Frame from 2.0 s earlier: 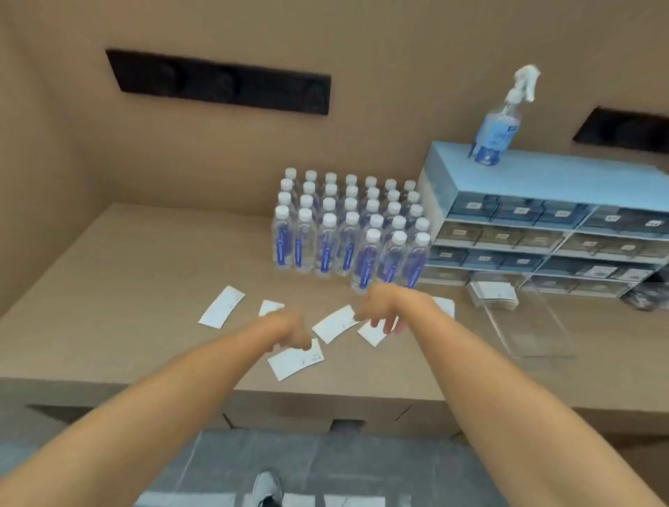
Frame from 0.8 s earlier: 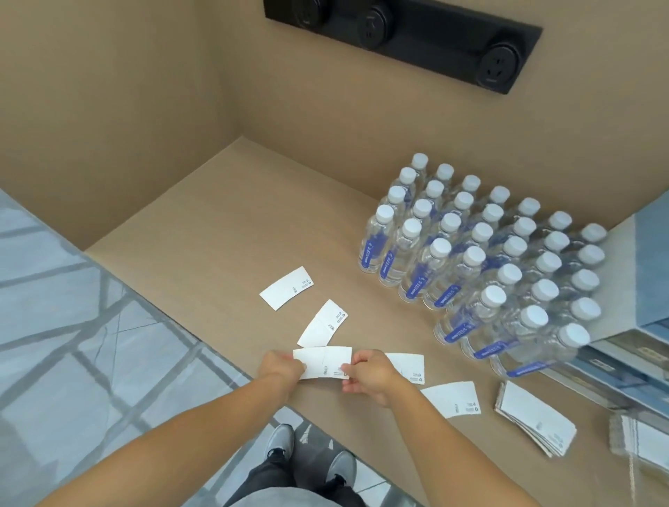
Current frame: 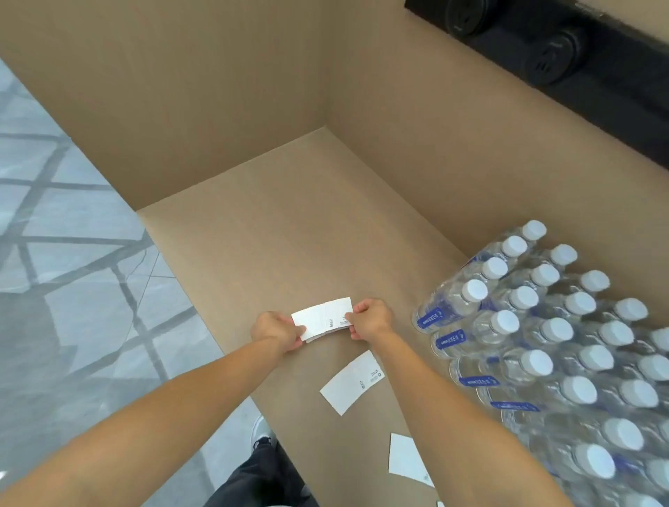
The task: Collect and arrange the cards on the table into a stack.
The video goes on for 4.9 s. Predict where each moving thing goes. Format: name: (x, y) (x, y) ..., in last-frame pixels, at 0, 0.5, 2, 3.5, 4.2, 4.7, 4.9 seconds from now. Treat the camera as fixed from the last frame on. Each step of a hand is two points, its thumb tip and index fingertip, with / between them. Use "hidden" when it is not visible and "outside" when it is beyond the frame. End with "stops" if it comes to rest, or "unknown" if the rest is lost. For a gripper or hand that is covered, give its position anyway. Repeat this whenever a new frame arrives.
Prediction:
white curved card: (352, 382) (352, 382) (353, 386) (325, 315) (329, 321) stops
left hand: (301, 329)/(294, 325) (305, 334)/(298, 330) (330, 410)/(329, 421) (305, 331)/(299, 327) (305, 328)/(299, 329) (373, 393)/(371, 395) (386, 432)/(388, 439)
right hand: (350, 317)/(354, 313) (349, 318)/(353, 317) (380, 377)/(383, 368) (362, 312)/(354, 308) (372, 318)/(363, 312) (440, 396)/(427, 390) (469, 444)/(458, 437)

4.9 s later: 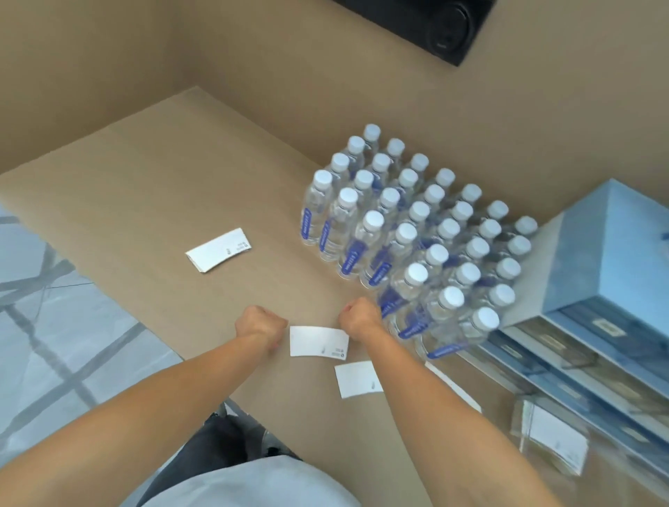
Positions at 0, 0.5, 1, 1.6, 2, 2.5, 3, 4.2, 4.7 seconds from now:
white curved card: (319, 342) (314, 335) (246, 276) (211, 243) (216, 245) stops
white curved card: (359, 378) (359, 378) (359, 378) (359, 378) (359, 378) (359, 378) (359, 378) (345, 367) (263, 302)
left hand: (281, 322)/(282, 326) (286, 337)/(288, 337) (211, 285)/(212, 276) (189, 261)/(188, 254) (194, 259)/(190, 255) (209, 259)/(207, 257) (336, 348)/(331, 345) (315, 370)/(316, 369) (231, 315)/(229, 313)
right hand: (350, 313)/(346, 314) (346, 332)/(346, 326) (280, 268)/(273, 261) (249, 234)/(239, 228) (249, 234)/(238, 237) (274, 252)/(265, 249) (390, 367)/(375, 367) (378, 375)/(373, 373) (296, 297)/(293, 293)

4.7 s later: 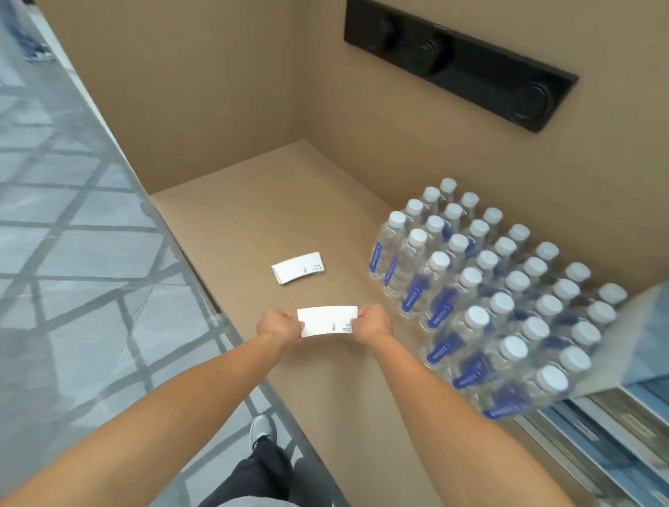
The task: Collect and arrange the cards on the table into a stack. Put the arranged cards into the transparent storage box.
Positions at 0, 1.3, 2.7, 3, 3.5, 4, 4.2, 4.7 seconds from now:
white curved card: (327, 320) (298, 268) (342, 298) (378, 334) (476, 456) (506, 458) (501, 458) (508, 455)
left hand: (299, 324)/(297, 322) (281, 271)/(274, 273) (323, 288)/(331, 281) (359, 322)/(368, 314) (456, 434)/(457, 425) (479, 438)/(483, 436) (475, 443)/(481, 444) (497, 449)/(479, 435)
right hand: (357, 321)/(355, 318) (320, 262)/(320, 266) (355, 310)/(363, 298) (393, 351)/(402, 337) (500, 496)/(505, 487) (536, 497)/(523, 485) (533, 496)/(522, 487) (524, 480)/(555, 471)

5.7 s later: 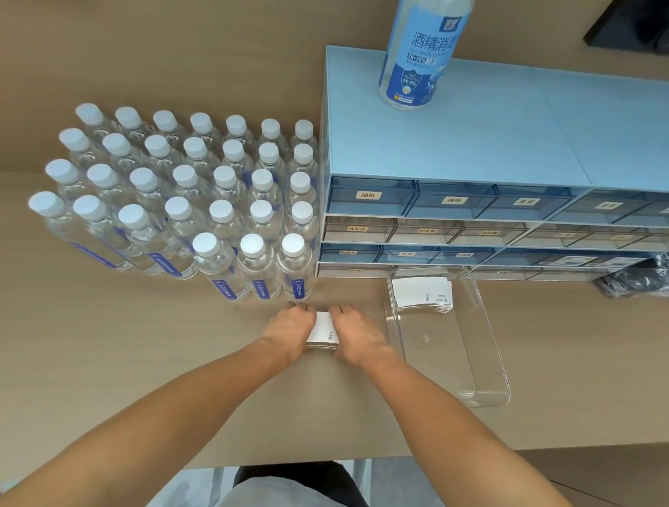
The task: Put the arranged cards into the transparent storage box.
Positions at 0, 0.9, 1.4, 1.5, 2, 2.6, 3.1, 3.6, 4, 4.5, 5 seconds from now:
white curved card: (323, 327) (326, 331) (323, 333) (324, 334) (322, 338) (318, 340) (329, 341) (382, 330) (451, 321) (440, 324) (431, 322)
stack of white cards: (323, 333) (325, 337) (323, 337) (324, 338) (324, 341) (319, 344) (330, 346) (383, 339) (457, 330) (446, 329) (436, 325)
left hand: (304, 340)/(306, 312) (307, 314)/(292, 313) (310, 330)/(294, 325) (310, 333)/(296, 327) (314, 338)/(308, 333) (309, 337)/(303, 317) (315, 333)/(320, 325) (369, 317)/(372, 314) (443, 309)/(436, 307) (425, 320)/(406, 312) (423, 335)/(404, 322)
right hand: (344, 343)/(335, 316) (337, 339)/(355, 327) (341, 331)/(347, 328) (342, 333)/(345, 329) (346, 340)/(350, 331) (341, 344)/(333, 317) (354, 344)/(344, 323) (409, 340)/(398, 321) (475, 326)/(463, 310) (461, 323)/(449, 305) (456, 325)/(444, 308)

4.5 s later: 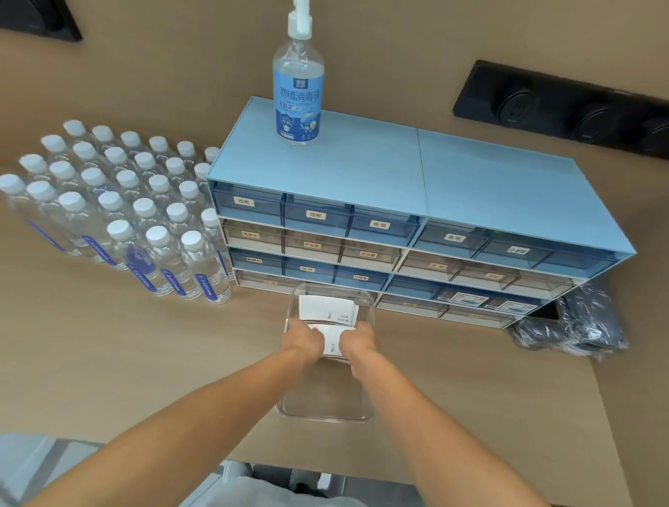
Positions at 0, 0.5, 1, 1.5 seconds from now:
left hand: (314, 331)/(304, 325) (315, 348)/(303, 335) (307, 346)/(301, 340) (305, 334)/(299, 329)
right hand: (347, 339)/(345, 323) (348, 343)/(345, 328) (344, 338)/(346, 337) (351, 338)/(350, 334)

